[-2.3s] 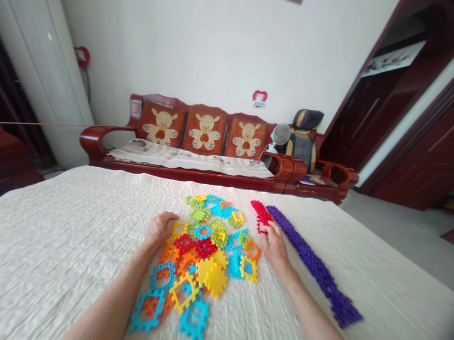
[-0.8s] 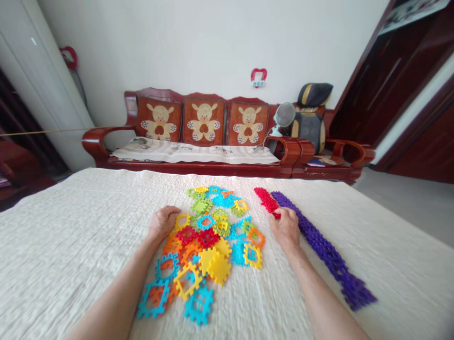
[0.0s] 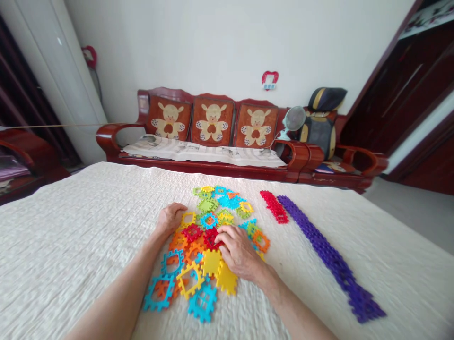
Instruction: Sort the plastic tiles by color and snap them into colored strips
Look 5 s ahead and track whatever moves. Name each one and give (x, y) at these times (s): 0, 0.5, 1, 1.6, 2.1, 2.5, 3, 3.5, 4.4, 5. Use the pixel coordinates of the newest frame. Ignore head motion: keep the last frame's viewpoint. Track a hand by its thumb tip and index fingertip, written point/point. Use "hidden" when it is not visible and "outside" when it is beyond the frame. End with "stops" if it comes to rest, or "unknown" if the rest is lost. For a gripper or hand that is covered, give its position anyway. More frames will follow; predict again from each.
red square frame tile: (212, 238) (235, 225) (266, 225) (264, 226) (282, 219) stops
right hand: (223, 246)/(216, 244) (247, 222)/(239, 218) (274, 221)/(267, 218) (259, 225)/(267, 223) (280, 221)/(284, 212) (280, 223)/(285, 212) (234, 233)/(226, 232) (226, 239)/(226, 243) (225, 240)/(222, 230) (228, 235)/(224, 220)

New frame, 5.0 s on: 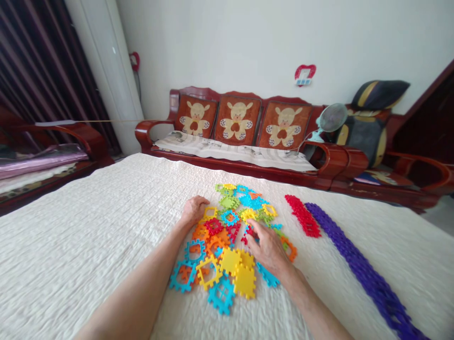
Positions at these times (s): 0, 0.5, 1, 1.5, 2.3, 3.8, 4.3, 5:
red square lattice tile: (214, 227) (212, 227) (246, 218) (296, 244) (313, 234) stops
right hand: (249, 235)/(246, 219) (219, 230)/(221, 219) (248, 227)/(247, 210) (303, 252)/(298, 232) (307, 234)/(315, 222) (252, 236)/(246, 228) (241, 257)/(233, 242) (264, 226)/(269, 213)

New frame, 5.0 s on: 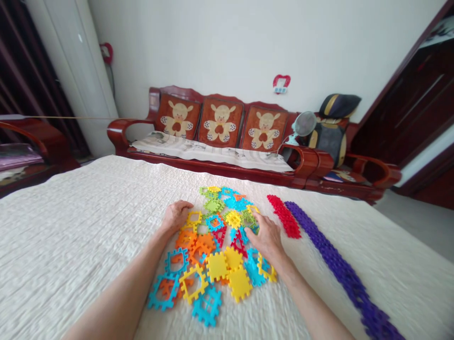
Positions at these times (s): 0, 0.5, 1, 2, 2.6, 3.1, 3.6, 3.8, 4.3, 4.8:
red triangle tile: (238, 244) (238, 244) (238, 244) (238, 244) (238, 244) (241, 249) (244, 248) (247, 247) (276, 238) (274, 238)
left hand: (185, 209)/(193, 208) (186, 209)/(192, 208) (185, 209)/(191, 208) (176, 220)/(181, 218) stops
right hand: (249, 228)/(253, 214) (244, 246)/(238, 236) (242, 243)/(235, 236) (237, 239)/(233, 239) (241, 239)/(238, 238) (245, 251)/(240, 240) (243, 252)/(241, 244) (247, 246)/(242, 242) (272, 240)/(270, 222) (265, 236)/(269, 233)

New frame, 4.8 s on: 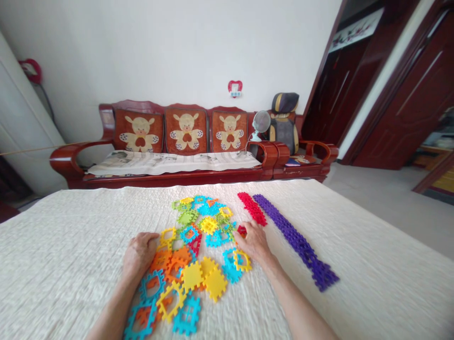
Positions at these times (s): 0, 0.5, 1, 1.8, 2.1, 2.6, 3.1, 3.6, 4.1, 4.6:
red triangle tile: (242, 231) (259, 221) (261, 224) (260, 226) (260, 226) (260, 226) (260, 226) (260, 226) hidden hidden
red triangle tile: (195, 245) (195, 245) (195, 245) (195, 245) (196, 244) (195, 242) (201, 237) (262, 230) stops
left hand: (152, 240)/(158, 237) (152, 240)/(158, 237) (152, 240)/(158, 236) (151, 240)/(159, 236) (151, 239)/(159, 236) (152, 239)/(159, 236) (151, 239)/(159, 236) (152, 240)/(158, 236) (152, 239)/(158, 236) (162, 234)/(167, 228)
right hand: (236, 232)/(240, 228) (253, 226)/(258, 212) (256, 227)/(260, 214) (227, 235)/(221, 231) (199, 254)/(196, 237) (196, 255)/(196, 235) (201, 249)/(201, 231) (258, 234)/(265, 221) (247, 234)/(247, 221) (217, 251)/(219, 231)

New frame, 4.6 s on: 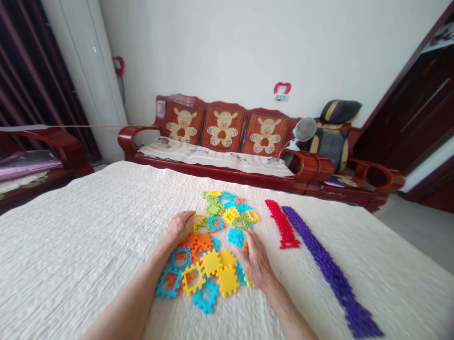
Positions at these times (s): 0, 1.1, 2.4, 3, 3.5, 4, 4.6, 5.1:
blue square tile: hidden hidden (225, 203) (230, 203) (231, 203) (252, 207) (256, 202) (254, 202)
right hand: (239, 248)/(244, 230) (241, 207)/(238, 205) (225, 215)/(220, 213) (232, 205)/(236, 202) (236, 204)/(235, 195) (252, 209)/(253, 202) (255, 205)/(259, 202) (256, 206)/(258, 205)

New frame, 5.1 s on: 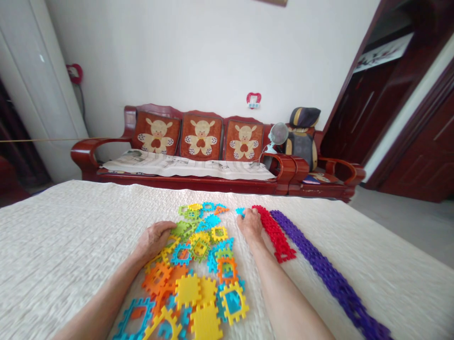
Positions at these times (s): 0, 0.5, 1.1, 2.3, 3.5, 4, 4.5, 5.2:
blue frame tile: (219, 207) (219, 207) (219, 207) (236, 214) (242, 214) stops
right hand: (242, 216)/(245, 214) (242, 216)/(245, 212) (220, 219)/(214, 219) (239, 212)/(237, 209) (240, 214)/(244, 206) (239, 210)/(244, 204) (239, 213)/(245, 205) (210, 215)/(205, 208)

